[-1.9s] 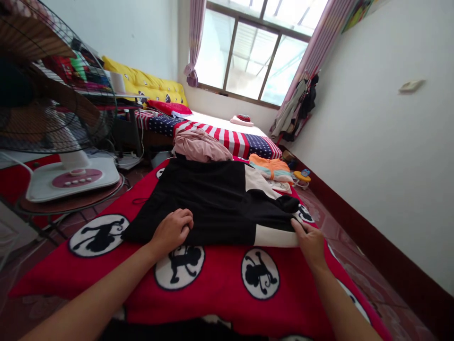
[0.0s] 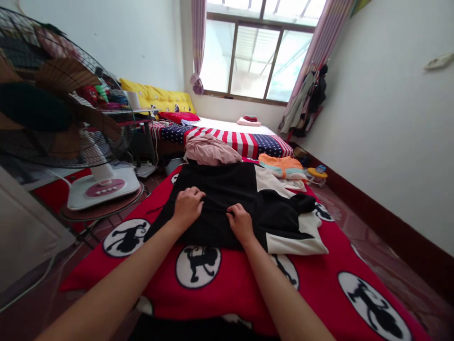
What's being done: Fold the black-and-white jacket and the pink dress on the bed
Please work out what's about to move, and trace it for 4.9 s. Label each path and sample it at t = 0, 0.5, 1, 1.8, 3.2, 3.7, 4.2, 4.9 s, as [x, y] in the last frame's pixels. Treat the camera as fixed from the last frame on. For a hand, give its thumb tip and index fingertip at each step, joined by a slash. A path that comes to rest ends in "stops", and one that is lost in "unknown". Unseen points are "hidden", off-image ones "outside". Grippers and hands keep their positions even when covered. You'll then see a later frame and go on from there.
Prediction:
left hand: [203, 203]/[206, 198] [230, 215]/[232, 216] [230, 215]/[233, 216] [281, 217]/[284, 204] [279, 210]/[276, 209] [281, 218]/[276, 214] [270, 205]/[269, 208] [274, 206]/[271, 211]
right hand: [230, 214]/[227, 213] [268, 194]/[264, 192] unknown

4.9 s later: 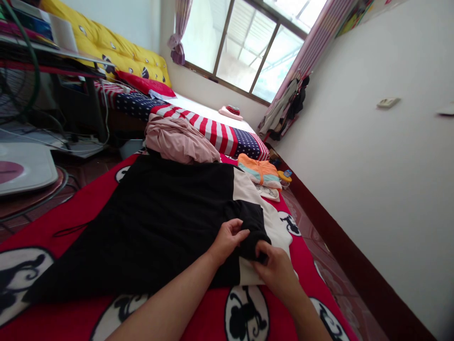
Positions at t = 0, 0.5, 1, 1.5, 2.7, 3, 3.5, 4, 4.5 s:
left hand: [253, 230]/[248, 232] [255, 234]/[249, 232] [256, 235]/[251, 239] [251, 218]/[246, 220] [235, 216]/[228, 196] [230, 212]/[228, 199] [244, 228]/[232, 202] [239, 226]/[230, 204] [235, 242]/[236, 209]
right hand: [258, 261]/[257, 260] [257, 253]/[259, 244] [266, 225]/[270, 222] [269, 209]/[267, 212] [249, 215]/[248, 224] [250, 236]/[256, 228] [246, 235]/[257, 226] [259, 249]/[255, 245] [257, 235]/[258, 232]

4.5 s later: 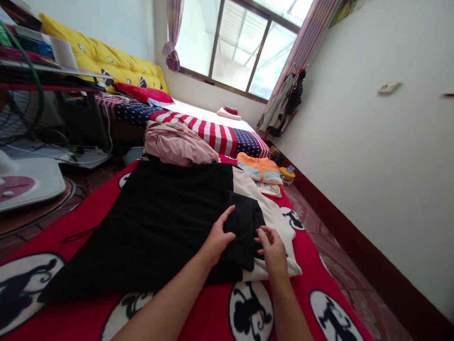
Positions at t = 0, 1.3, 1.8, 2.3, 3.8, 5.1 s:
black-and-white jacket: [189, 223] [191, 224] [192, 226] [195, 228] [185, 226] [190, 232]
left hand: [236, 238]/[235, 206] [249, 230]/[243, 224] [248, 216]/[249, 207] [228, 180]/[234, 170] [216, 233]/[228, 221] [224, 198]/[234, 196]
right hand: [258, 230]/[259, 228] [256, 205]/[255, 199] [237, 224]/[236, 209] [235, 220]/[237, 207] [218, 179]/[221, 168] [257, 142]/[259, 140]

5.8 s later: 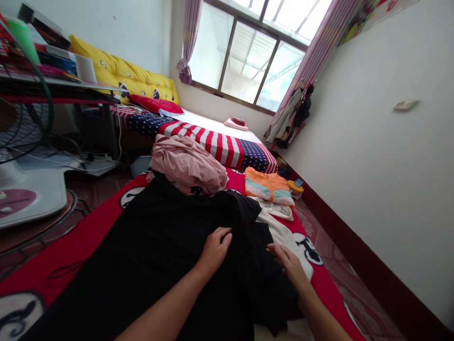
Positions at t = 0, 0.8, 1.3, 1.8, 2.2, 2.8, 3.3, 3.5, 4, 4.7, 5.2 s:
black-and-white jacket: [188, 263] [192, 263] [191, 262] [189, 263] [187, 262] [186, 263] [186, 265] [186, 266] [186, 266] [189, 268] [194, 272]
left hand: [232, 234]/[238, 229] [229, 235]/[232, 233] [234, 237]/[237, 240] [235, 239]/[238, 232] [238, 245]/[238, 246] [241, 247]/[236, 246] [238, 250]/[237, 234] [239, 256]/[243, 231] [240, 228]/[240, 231] [222, 219]/[222, 219] [265, 213]/[263, 200]
right hand: [272, 244]/[267, 246] [254, 222]/[258, 223] [259, 201]/[262, 200] [250, 224]/[250, 230] [246, 251]/[249, 251] [242, 244]/[242, 247] [275, 239]/[279, 242] [264, 237]/[260, 237] [263, 249]/[259, 235] [294, 231]/[294, 222] [286, 215]/[283, 192]

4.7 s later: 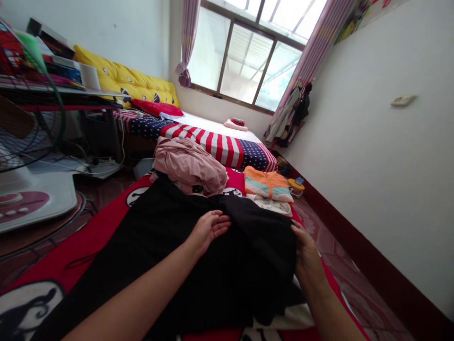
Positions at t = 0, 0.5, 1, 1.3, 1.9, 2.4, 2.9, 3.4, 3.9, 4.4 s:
black-and-white jacket: [192, 260] [196, 261] [196, 259] [195, 259] [201, 255] [204, 261] [200, 261] [202, 263] [201, 267] [206, 264]
left hand: [222, 215]/[222, 215] [261, 207]/[260, 196] [249, 243]/[249, 234] [241, 244]/[235, 235] [256, 238]/[249, 214] [252, 251]/[241, 220] [237, 248]/[237, 229] [177, 201]/[193, 191] [170, 206]/[177, 204] [152, 245]/[158, 241]
right hand: [290, 224]/[290, 216] [281, 208]/[279, 187] [271, 249]/[270, 238] [266, 258]/[264, 253] [243, 209]/[240, 203] [249, 210]/[249, 204] [240, 227]/[240, 217] [230, 225]/[235, 226] [231, 216]/[226, 205] [234, 231]/[228, 228]

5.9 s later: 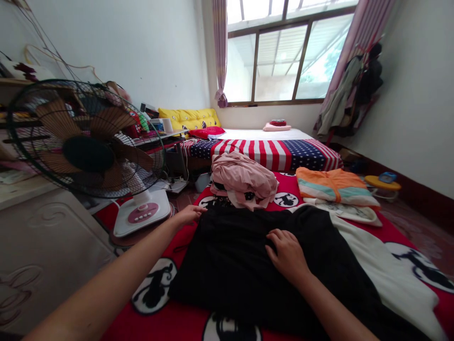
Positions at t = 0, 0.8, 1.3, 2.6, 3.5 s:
left hand: [205, 218]/[210, 213] [210, 231]/[212, 225] [212, 201]/[217, 215] [252, 220]/[257, 219] [256, 246]/[262, 234]
right hand: [268, 242]/[265, 239] [221, 219]/[220, 220] [211, 222]/[210, 220] [266, 249]/[255, 245] [317, 325]/[315, 286]

